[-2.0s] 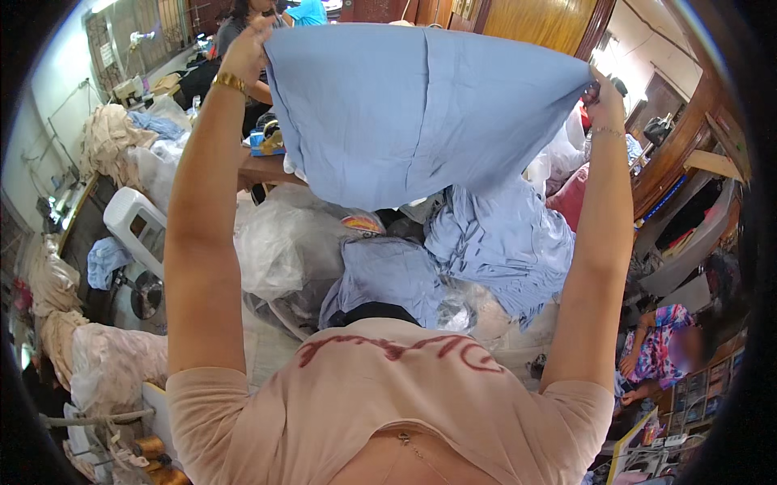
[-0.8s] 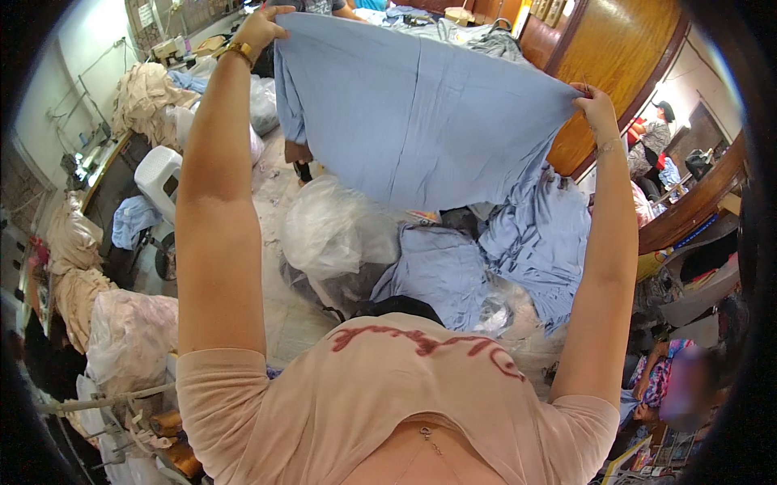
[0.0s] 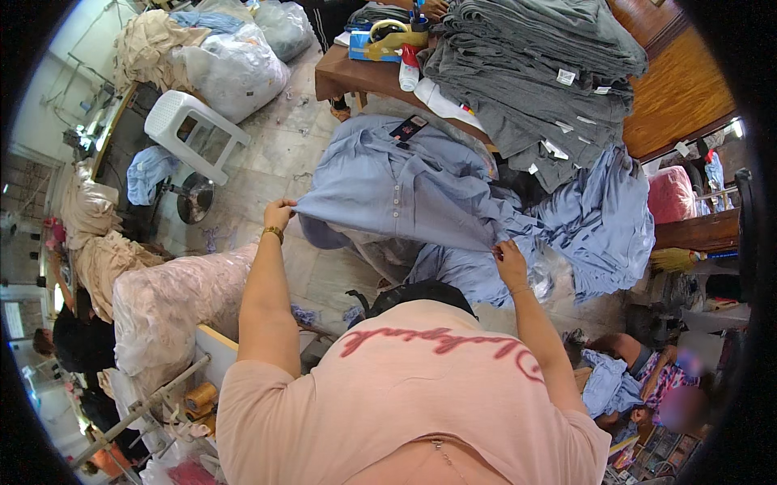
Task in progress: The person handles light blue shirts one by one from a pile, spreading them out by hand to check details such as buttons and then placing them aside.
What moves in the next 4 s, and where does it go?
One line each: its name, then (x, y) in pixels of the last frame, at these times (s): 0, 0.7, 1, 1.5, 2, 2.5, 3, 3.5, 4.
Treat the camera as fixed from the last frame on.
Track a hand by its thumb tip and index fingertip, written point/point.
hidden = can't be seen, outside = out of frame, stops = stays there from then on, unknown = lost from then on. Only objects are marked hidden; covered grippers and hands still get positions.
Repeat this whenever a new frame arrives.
light blue button shirt: (398, 192) (424, 121) (407, 164) (444, 144) outside (443, 131) (452, 161) stops
light blue button shirt: (461, 269) (461, 269) (461, 269) (461, 269) (461, 269) (461, 269) (486, 243) (546, 222) (601, 215)
small metal thread snips: (498, 251) (536, 134) (504, 202) (531, 170) (495, 192) (532, 298) (503, 283) (553, 200) (661, 158)
left hand: (292, 207)/(294, 202) (319, 150)/(321, 135) (321, 189)/(307, 176) (383, 121)/(397, 119) outside (391, 140)/(392, 134) (441, 268)/(429, 243) (559, 165)/(550, 170) (549, 217)/(550, 190)
right hand: (496, 254)/(498, 249) (524, 125)/(523, 117) (503, 200)/(504, 194) (523, 163)/(521, 159) (482, 196)/(476, 189) (531, 292)/(529, 289) (499, 282)/(498, 281) (543, 219)/(547, 206) (669, 132)/(659, 131)

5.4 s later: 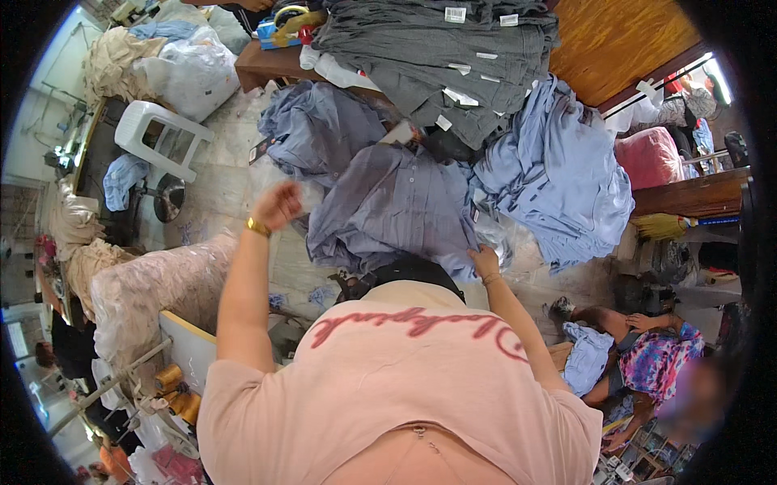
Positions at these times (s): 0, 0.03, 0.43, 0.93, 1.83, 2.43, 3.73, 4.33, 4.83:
light blue button shirt: (395, 206) (393, 208) (399, 205) (397, 204) (407, 213) (450, 147) (402, 86) (343, 72) (303, 77)
small metal thread snips: hidden hidden (472, 215) (468, 231) (499, 246) (603, 202) (584, 163) (499, 201) (568, 165)
left hand: (287, 182)/(295, 189) (299, 198)/(307, 207) (320, 223)/(301, 229) (281, 204)/(280, 206) (303, 216)/(325, 207) (288, 27)/(317, 23) unknown
right hand: (468, 249)/(475, 248) (469, 248)/(474, 248) (466, 218)/(468, 226) (463, 226)/(464, 232) (502, 229)/(500, 233) (590, 193)/(591, 202) (578, 170)/(572, 170) (498, 159)/(495, 165) (552, 155)/(551, 151)

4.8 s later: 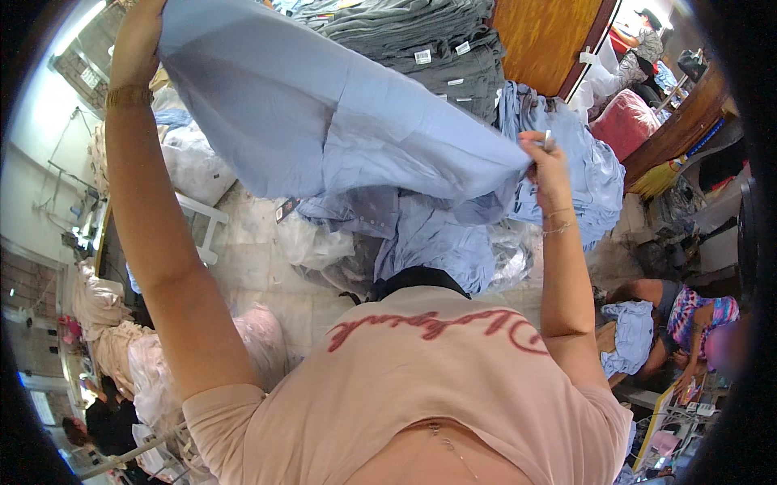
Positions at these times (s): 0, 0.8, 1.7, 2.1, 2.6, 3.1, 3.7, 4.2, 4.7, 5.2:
light blue button shirt: (340, 121) (429, 174) (412, 215) (407, 215) (420, 195) (415, 211) (421, 206) (421, 203) (423, 206) (422, 210)
small metal thread snips: (544, 143) (559, 225) (513, 285) (513, 286) (483, 272) (439, 267) (467, 256) (478, 228) (473, 213) (473, 209)
left hand: outside (296, 204)/(301, 197) (477, 333)/(520, 357) (479, 355)/(518, 379) (436, 320)/(438, 320) (408, 262)/(418, 275) (431, 234)/(436, 236) (448, 225)/(453, 226) (453, 220)/(456, 219) (454, 219)/(461, 221)
right hand: (530, 140)/(528, 139) (550, 221)/(548, 220) (504, 286)/(503, 284) (505, 288)/(503, 285) (474, 283)/(474, 270) (435, 273)/(435, 266) (456, 256)/(455, 251) (465, 228)/(464, 224) (465, 217)/(467, 216) (466, 213)/(468, 214)

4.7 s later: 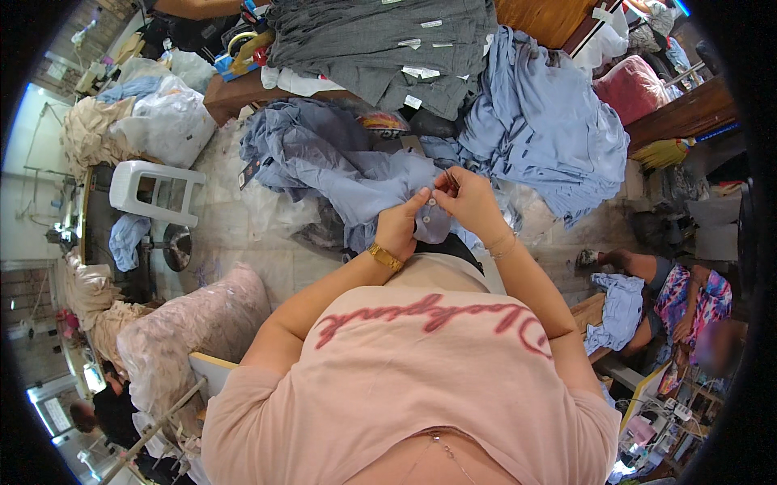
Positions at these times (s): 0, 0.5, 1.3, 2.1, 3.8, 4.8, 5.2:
light blue button shirt: (379, 184) (380, 186) (390, 186) (170, 108) (292, 121) stops
light blue button shirt: (367, 221) (367, 221) (367, 221) (367, 221) (525, 87) (566, 180) (348, 179)
small metal thread snips: (449, 182) (450, 178) (480, 211) (481, 219) (568, 35) hidden hidden
left hand: (424, 190)/(429, 187) (426, 189)/(436, 189) (417, 208)/(425, 198) (117, 49)/(117, 45) unknown
right hand: (439, 187)/(442, 185) (440, 182)/(443, 183) (470, 212)/(470, 195) (467, 221)/(466, 214) (519, 21)/outside unknown

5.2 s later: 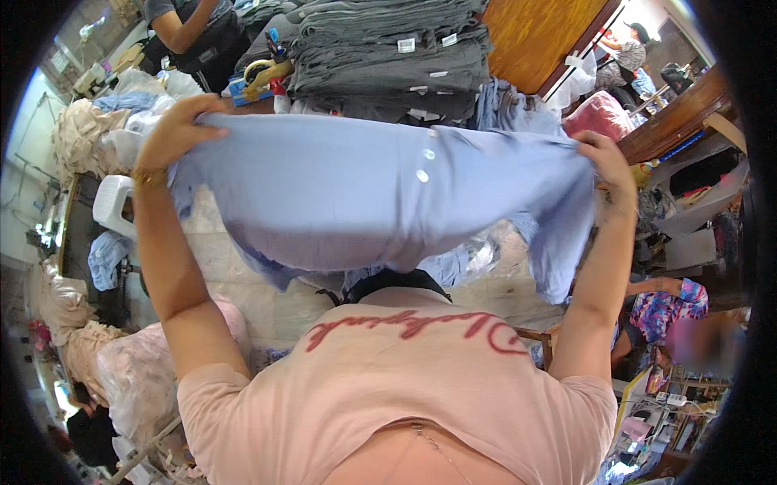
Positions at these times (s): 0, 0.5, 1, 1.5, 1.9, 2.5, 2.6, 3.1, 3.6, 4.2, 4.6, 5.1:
light blue button shirt: (395, 194) (355, 229) (352, 232) (351, 238) (351, 228) (347, 230) (355, 225) (361, 235) (355, 239) (357, 241) (373, 233) (458, 98)
small metal thread snips: hidden (444, 227) (453, 245) (453, 245) (454, 254) (434, 249) (438, 250) (457, 280) (451, 290) (454, 284) (495, 242) (649, 105)
left hand: (214, 141)/(213, 124) (334, 481)/outside outside outside outside (250, 206)/(248, 205) (280, 218)/(276, 221) (265, 245)/(268, 249) (266, 251)/(268, 257) (265, 255)/(266, 257) (251, 210)/(260, 208) outside
right hand: (575, 144)/(570, 140) (439, 227)/(439, 226) (446, 246)/(447, 247) (447, 243)/(446, 243) (452, 238)/(449, 242) (436, 225)/(436, 233) (438, 222)/(439, 232) (457, 260)/(459, 266) (446, 275)/(451, 277) (455, 268)/(458, 269) (494, 226)/(496, 225) (637, 92)/(637, 93)

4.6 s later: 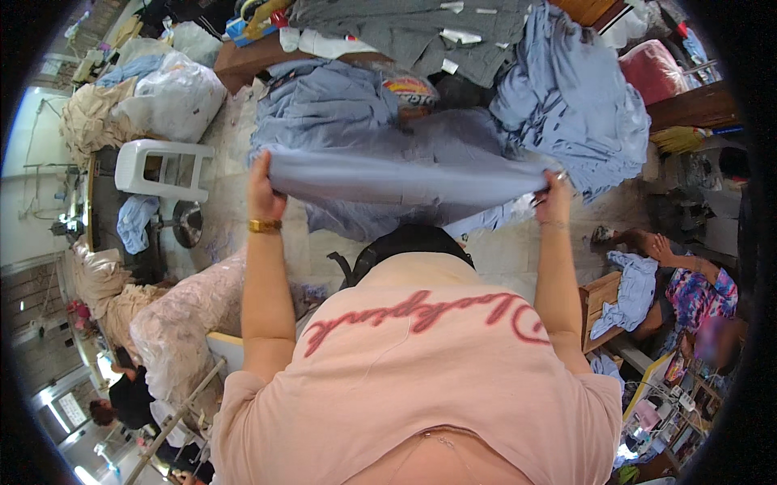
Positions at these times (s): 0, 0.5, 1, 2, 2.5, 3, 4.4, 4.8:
light blue button shirt: (407, 172) (510, 5) outside (216, 35) (335, 115) stops
light blue button shirt: hidden (450, 174) (450, 174) (450, 174) (455, 169) (492, 140) (295, 133) (398, 125)
small metal thread snips: (546, 189) hidden hidden outside (523, 207) (547, 201) (519, 35) (580, 103)

